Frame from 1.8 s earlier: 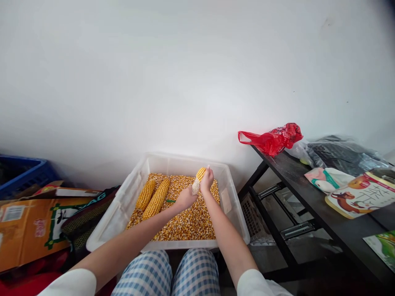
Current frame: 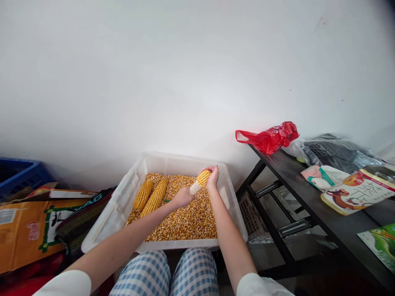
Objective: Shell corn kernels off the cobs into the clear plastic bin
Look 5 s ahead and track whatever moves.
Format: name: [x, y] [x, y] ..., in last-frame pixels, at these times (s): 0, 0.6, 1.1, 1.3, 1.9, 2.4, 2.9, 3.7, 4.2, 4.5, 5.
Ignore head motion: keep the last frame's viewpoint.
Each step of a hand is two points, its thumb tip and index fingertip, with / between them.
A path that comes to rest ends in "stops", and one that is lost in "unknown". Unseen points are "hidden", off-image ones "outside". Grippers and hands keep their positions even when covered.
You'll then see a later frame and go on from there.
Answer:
partly shelled corn cob: [196, 186] [190, 186] [183, 183] [183, 185] [184, 181] [184, 180] [185, 179] [187, 179] [193, 183] stops
left hand: [194, 198]/[195, 195] [192, 195]/[186, 198] [189, 190]/[180, 194] [185, 193]/[176, 197] [187, 190]/[184, 191] [188, 188]/[184, 190] [189, 188]/[186, 189] [191, 189]/[188, 188] [193, 191]/[190, 187] [195, 191]/[192, 187] [197, 191]/[192, 188]
right hand: [217, 165]/[208, 170] [207, 164]/[201, 164] [195, 173]/[196, 170] [198, 172]/[198, 173] [200, 169]/[195, 168] [198, 169]/[196, 164] [202, 166]/[197, 163] [198, 168]/[198, 163] [213, 168]/[206, 170] [217, 169]/[209, 169] [214, 163]/[204, 167]

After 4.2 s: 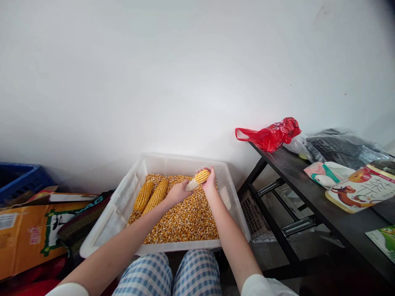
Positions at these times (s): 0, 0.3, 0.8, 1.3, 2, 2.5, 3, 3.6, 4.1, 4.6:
left hand: [193, 191]/[190, 187] [195, 191]/[192, 187] [197, 191]/[192, 188] [195, 198]/[196, 194] [194, 192]/[189, 193] [191, 193]/[186, 195] [191, 191]/[185, 192] [190, 190]/[187, 188] [198, 194]/[196, 193] [196, 193]/[194, 188]
right hand: [213, 167]/[206, 169] [217, 169]/[209, 168] [214, 163]/[204, 167] [215, 166]/[207, 170] [201, 166]/[197, 166] [199, 168]/[197, 164] [198, 168]/[196, 164] [213, 169]/[205, 169] [215, 166]/[205, 168] unknown

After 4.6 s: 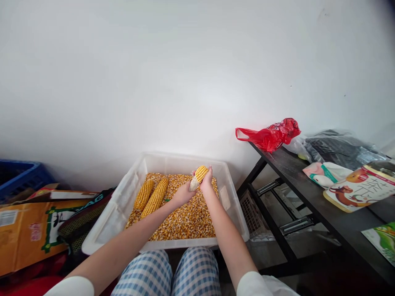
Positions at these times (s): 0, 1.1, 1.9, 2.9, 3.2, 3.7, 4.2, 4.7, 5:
left hand: [196, 191]/[194, 187] [191, 189]/[192, 185] [193, 192]/[191, 189] [187, 190]/[188, 186] [198, 192]/[195, 190] [195, 192]/[194, 189] [199, 195]/[197, 192] [198, 201]/[194, 200] [198, 198]/[190, 201]

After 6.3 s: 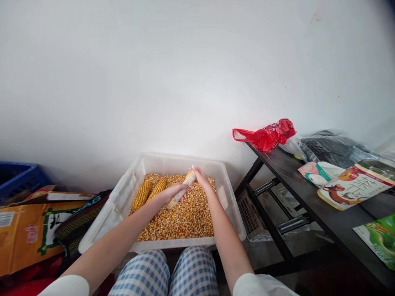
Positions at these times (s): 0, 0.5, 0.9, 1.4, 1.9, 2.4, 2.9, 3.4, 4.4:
partly shelled corn cob: [183, 188] [181, 189] [183, 186] [181, 184] [182, 185] [182, 178] [188, 186] [188, 190] [190, 185]
left hand: [192, 188]/[189, 190] [190, 191]/[185, 192] [189, 190]/[183, 192] [188, 190]/[183, 190] [188, 191]/[185, 190] [188, 184]/[184, 180] [187, 191]/[186, 189] [196, 193]/[193, 194] [195, 192]/[192, 191]
right hand: [197, 167]/[191, 171] [197, 170]/[191, 174] [197, 169]/[192, 174] [192, 172]/[190, 172] [201, 170]/[195, 174] [204, 168]/[196, 170] [209, 169]/[200, 174] [211, 166]/[203, 170] [207, 167]/[200, 172]

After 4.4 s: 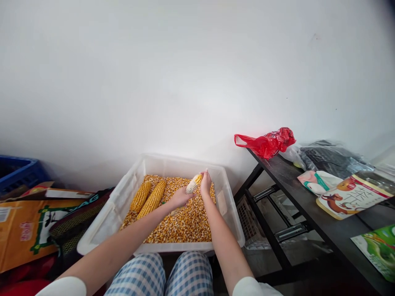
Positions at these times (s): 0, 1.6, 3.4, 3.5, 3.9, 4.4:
partly shelled corn cob: [190, 188] [190, 190] [182, 188] stops
left hand: [196, 195]/[192, 194] [190, 197]/[188, 192] [186, 189]/[186, 192] stops

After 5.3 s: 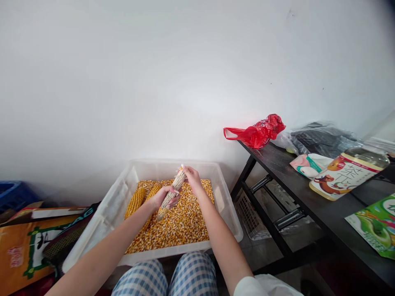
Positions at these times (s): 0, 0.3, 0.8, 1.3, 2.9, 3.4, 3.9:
right hand: [186, 167]/[180, 169] [183, 171]/[181, 169] [185, 170]/[182, 171] [188, 171]/[186, 177] [177, 167]/[157, 170] [151, 188]/[101, 177] [154, 194]/[104, 184]

